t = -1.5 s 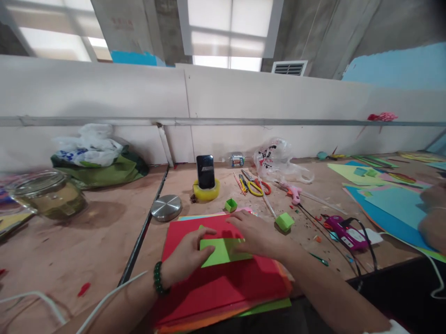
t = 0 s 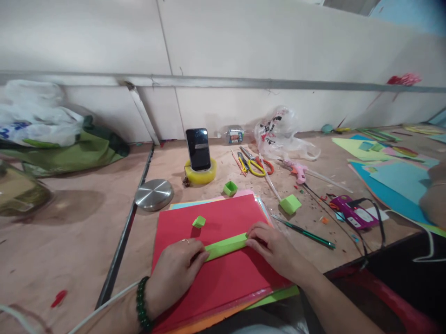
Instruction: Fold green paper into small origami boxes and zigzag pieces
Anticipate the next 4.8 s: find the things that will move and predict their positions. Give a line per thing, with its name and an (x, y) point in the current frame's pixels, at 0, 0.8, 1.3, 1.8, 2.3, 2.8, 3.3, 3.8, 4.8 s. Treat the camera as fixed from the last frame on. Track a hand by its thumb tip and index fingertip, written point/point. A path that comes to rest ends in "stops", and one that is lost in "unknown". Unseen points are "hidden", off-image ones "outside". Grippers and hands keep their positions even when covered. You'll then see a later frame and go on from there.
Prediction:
green paper strip: (226, 246) (226, 248) (227, 247) (227, 248) (227, 247) (225, 244) (225, 243) (226, 240) (217, 234)
left hand: (204, 251)/(202, 262) (202, 252)/(201, 268) (200, 262)/(221, 255) (198, 272)/(214, 271) (200, 265)/(211, 261) (206, 249)/(208, 257) (202, 243)/(206, 248) (205, 250)/(211, 253) (225, 224)/(220, 236)
right hand: (246, 238)/(250, 247) (248, 241)/(252, 247) (251, 240)/(242, 234) (249, 254)/(242, 254) (251, 251)/(248, 255) (243, 237)/(245, 245) (244, 233)/(240, 233) (236, 241)/(240, 242) (215, 209)/(226, 214)

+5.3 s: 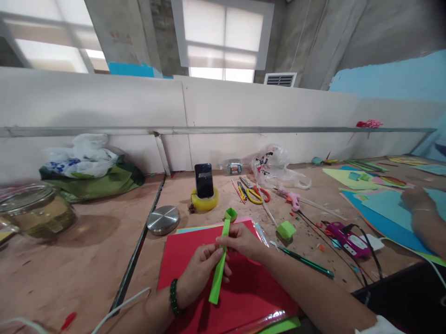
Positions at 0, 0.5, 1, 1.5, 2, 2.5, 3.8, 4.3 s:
green paper strip: (221, 263) (226, 247) (226, 243) (236, 269) (223, 266) (222, 274) (226, 278) (226, 278)
left hand: (227, 247)/(227, 259) (228, 247)/(227, 264) (226, 249)/(221, 265) (231, 273)/(222, 276) (224, 267)/(213, 281) (215, 277)/(218, 280) (212, 288)/(210, 299) (208, 287)/(209, 291)
right hand: (216, 236)/(225, 246) (232, 212)/(237, 224) (233, 219)/(234, 213) (245, 265)/(245, 269) (231, 259)/(230, 255) (232, 282)/(233, 276) (239, 274)/(245, 283) (240, 275)/(245, 277)

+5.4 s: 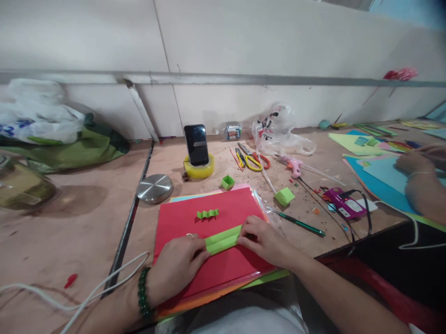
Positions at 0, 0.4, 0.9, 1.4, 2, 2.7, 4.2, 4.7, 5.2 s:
green paper strip: (222, 241) (222, 241) (222, 242) (222, 242) (222, 241) (222, 242) (231, 254) (228, 241) (227, 240)
left hand: (207, 250)/(204, 260) (205, 251)/(202, 260) (203, 251)/(200, 261) (202, 250)/(199, 262) (188, 256)/(221, 245) (172, 279)/(196, 262) (207, 252)/(216, 248) (217, 257)/(217, 247) (212, 242)/(215, 248)
right hand: (237, 238)/(244, 244) (238, 238)/(244, 242) (239, 238)/(245, 242) (241, 236)/(246, 239) (242, 246)/(223, 244) (260, 244)/(248, 245) (248, 251)/(236, 254) (238, 237)/(233, 235) (245, 245)/(239, 246)

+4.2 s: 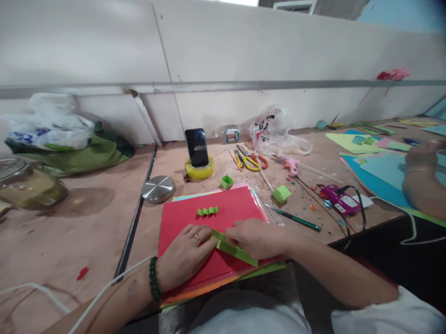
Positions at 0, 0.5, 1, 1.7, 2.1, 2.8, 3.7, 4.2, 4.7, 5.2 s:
green paper strip: (230, 248) (227, 237) (227, 235) (227, 235) (228, 234) (228, 235) (233, 235) (229, 230) (228, 233) (219, 218)
left hand: (208, 246)/(215, 243) (217, 251)/(217, 242) (213, 237)/(216, 243) (208, 231)/(204, 240) (207, 231)/(204, 240) (209, 238)/(223, 237) (218, 237)/(218, 243) (219, 226)/(218, 232) (216, 232)/(222, 235) (223, 223)/(221, 230)
right hand: (246, 245)/(235, 249) (237, 232)/(232, 230) (243, 239)/(238, 241) (248, 233)/(250, 242) (247, 233)/(250, 243) (244, 242)/(237, 239) (250, 240)/(248, 245) (244, 228)/(242, 226) (239, 237)/(236, 230) (222, 218)/(225, 221)

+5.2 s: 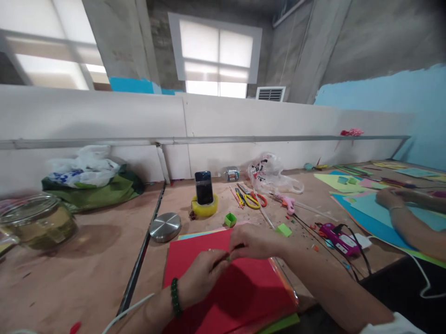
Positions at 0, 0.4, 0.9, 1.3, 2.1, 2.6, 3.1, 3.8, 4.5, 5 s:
green paper strip: (227, 257) (220, 237) (219, 270) (223, 257) (241, 246) (219, 264) (210, 246) (212, 242) (216, 241) (211, 246)
left hand: (232, 262)/(230, 272) (221, 242)/(227, 248) (227, 247)/(228, 261) (230, 253)/(231, 266) (222, 245)/(230, 261) (226, 248)/(230, 258) (216, 236)/(217, 238) (216, 236)/(220, 241) (222, 242)/(227, 246) (214, 233)/(212, 232)
right hand: (230, 257)/(233, 260) (221, 233)/(222, 235) (216, 244)/(224, 250) (223, 224)/(229, 233) (235, 211)/(240, 219) (235, 208)/(236, 217) (215, 255)/(209, 257) (216, 248)/(215, 255) (216, 240)/(218, 247) (217, 256)/(213, 263)

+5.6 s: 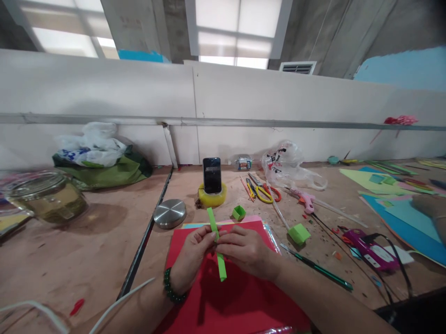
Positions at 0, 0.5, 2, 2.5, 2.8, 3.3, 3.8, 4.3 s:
green paper strip: (217, 245) (223, 261) (227, 258) (227, 247) (229, 238) (232, 263) (247, 273) (242, 278)
left hand: (223, 234)/(223, 232) (231, 244)/(233, 253) (233, 250)/(236, 260) (228, 240)/(236, 247) (231, 241)/(226, 259) (236, 249)/(232, 269) (244, 278)/(242, 262) (247, 275)/(236, 277)
right hand: (222, 252)/(215, 254) (225, 236)/(228, 234) (222, 240)/(231, 244) (230, 225)/(232, 232) (231, 232)/(230, 229) (239, 253)/(236, 224) (250, 262)/(246, 245) (251, 261)/(250, 232)

